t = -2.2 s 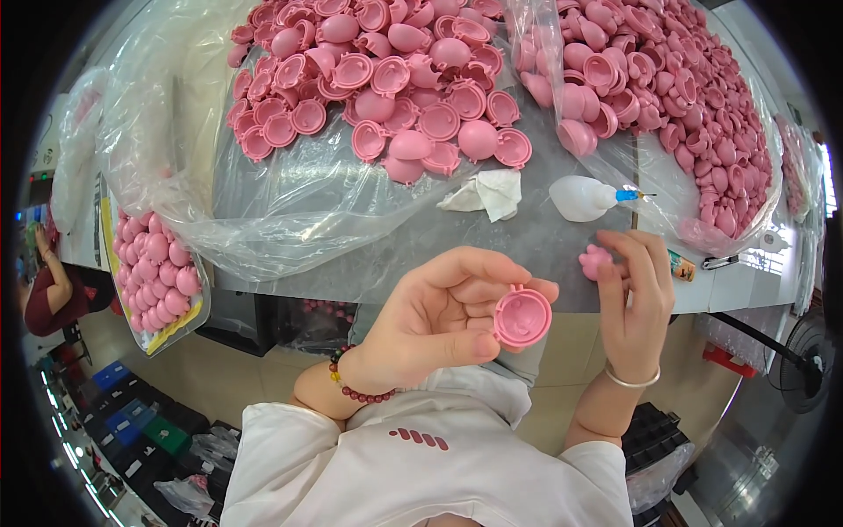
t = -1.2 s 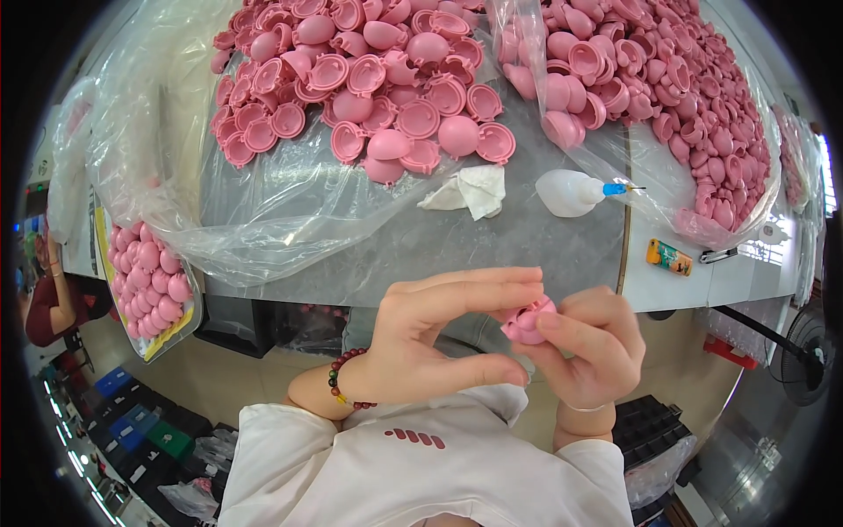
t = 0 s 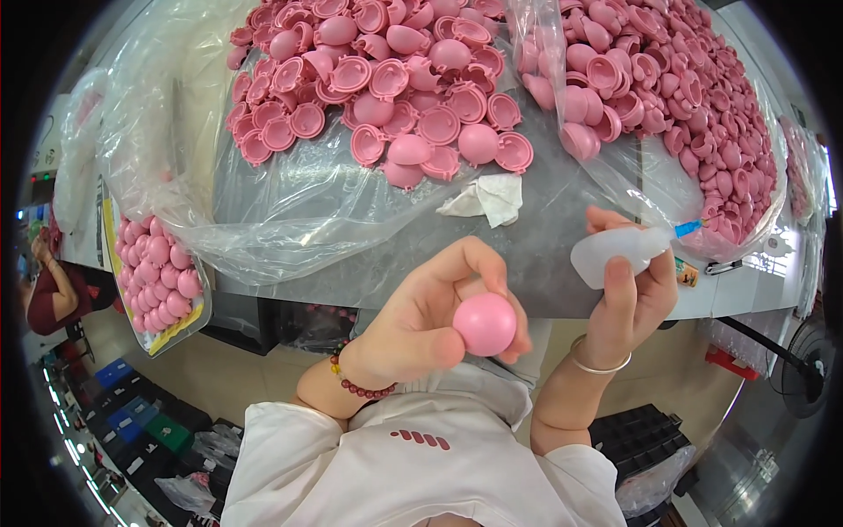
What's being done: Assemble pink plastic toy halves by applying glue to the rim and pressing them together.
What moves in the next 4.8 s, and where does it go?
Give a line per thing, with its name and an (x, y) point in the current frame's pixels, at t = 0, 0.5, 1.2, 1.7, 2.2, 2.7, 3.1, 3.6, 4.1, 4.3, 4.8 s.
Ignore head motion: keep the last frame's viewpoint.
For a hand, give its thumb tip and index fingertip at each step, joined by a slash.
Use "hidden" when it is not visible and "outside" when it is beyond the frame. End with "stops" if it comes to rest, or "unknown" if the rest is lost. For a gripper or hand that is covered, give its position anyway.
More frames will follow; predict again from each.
white glue bottle with blue nozzle: (616, 253) (597, 255) (593, 267) (592, 266) (593, 269) (570, 332) (656, 374) (609, 395) (628, 392) (625, 386) (660, 338)
pink plastic half shell: (485, 324) (480, 352) hidden hidden hidden hidden hidden hidden hidden hidden hidden
pink plastic half shell with ears: (485, 324) (480, 352) hidden hidden hidden hidden hidden hidden hidden hidden hidden
pink plastic half shell: (257, 146) (257, 146) (257, 146) (257, 146) (241, 143) (498, 310) (513, 326) (510, 318) (512, 324) (511, 321) (505, 333)
left hand: (442, 346)/(502, 296) (457, 393)/(489, 320) (161, 255)/(142, 233) (111, 188)/(106, 168) (247, 168)/(236, 159) (498, 346)/(493, 290) (502, 371)/(505, 285) (500, 372)/(499, 285) (502, 373)/(499, 291) (504, 371)/(500, 295) (485, 366)/(488, 319)
right hand: (618, 258)/(622, 220) (603, 263)/(602, 229) (583, 270)/(593, 238) (584, 269)/(593, 239) (585, 272)/(594, 245) (572, 362)/(552, 308) (638, 438)/(657, 334) (584, 460)/(591, 352) (607, 457)/(610, 343) (604, 451)/(608, 336) (654, 399)/(675, 302)

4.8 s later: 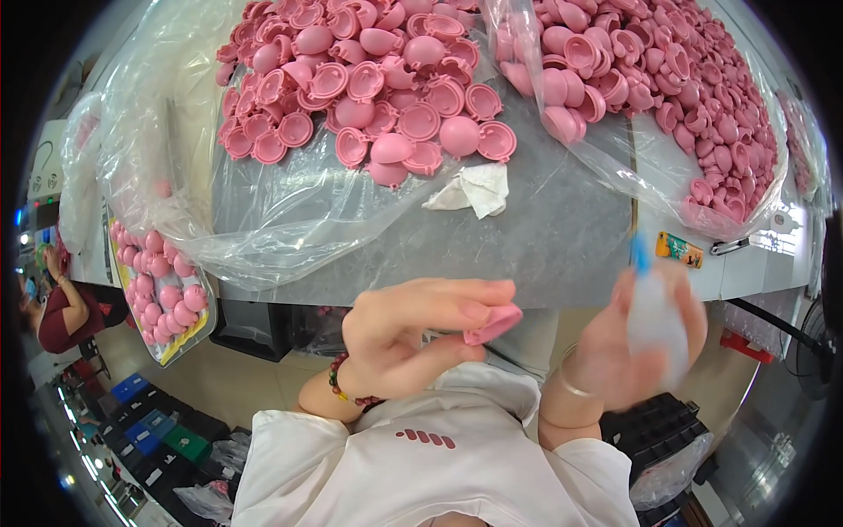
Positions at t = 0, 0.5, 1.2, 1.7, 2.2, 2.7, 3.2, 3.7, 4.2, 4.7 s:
white glue bottle with blue nozzle: (655, 323) (574, 180) (574, 180) (574, 180) (574, 180) (574, 180) (576, 181) (592, 240) (589, 244) (590, 253)
pink plastic half shell: (494, 324) (485, 321) (508, 315) (517, 315) (526, 322) (519, 323) (510, 332) (484, 328) (515, 373) (214, 278)
pink plastic half shell with ears: hidden hidden hidden (582, 249) (529, 321) (512, 316) (505, 327) (475, 330) (513, 375) (196, 286)
left hand: (478, 359)/(475, 311) (434, 344)/(456, 276) (459, 337)/(501, 268) (490, 360)/(493, 268) (507, 352)/(514, 292) (511, 366)/(515, 287) (503, 374)/(507, 300) (411, 327)/(501, 311) (513, 419)/(525, 354) (223, 291)/(186, 264)
right hand: (654, 389)/(673, 284) (706, 190)/(729, 163) (722, 174)/(730, 154) (594, 268)/(600, 231) (519, 337)/(549, 316) (551, 337)/(567, 340) (556, 210)/(592, 171) (593, 248)/(600, 209) (591, 253)/(592, 214) (599, 262)/(600, 218)

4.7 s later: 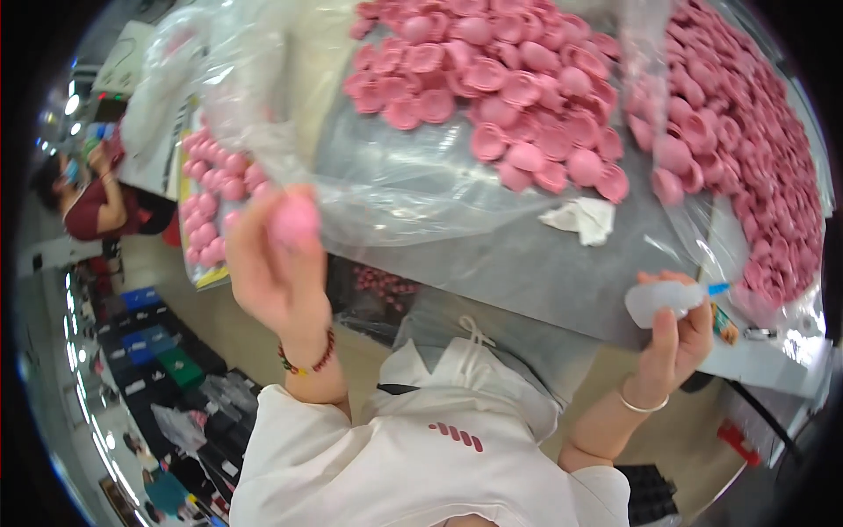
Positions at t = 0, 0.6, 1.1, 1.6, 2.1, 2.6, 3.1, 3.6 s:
white glue bottle with blue nozzle: (661, 302) (660, 303) (651, 370) (682, 370) (675, 424) (677, 412) (677, 415) (701, 306)
pink plastic half shell: (403, 112) (403, 112) (565, 317) (597, 329) (603, 333) (603, 338) (598, 338) (591, 323)
left hand: (324, 234)/(289, 194) (378, 144)/(374, 121) (545, 320)/(548, 303) (581, 379)/(606, 309) (578, 370)/(597, 290) (575, 375)/(596, 305) (571, 377)/(592, 311) (564, 346)/(585, 318)
right hand: (665, 312)/(672, 275) (661, 310)/(668, 274) (675, 387)/(644, 331) (691, 401)/(696, 322) (634, 484)/(665, 382) (647, 479)/(672, 370) (645, 479)/(670, 371) (691, 321)/(717, 285)

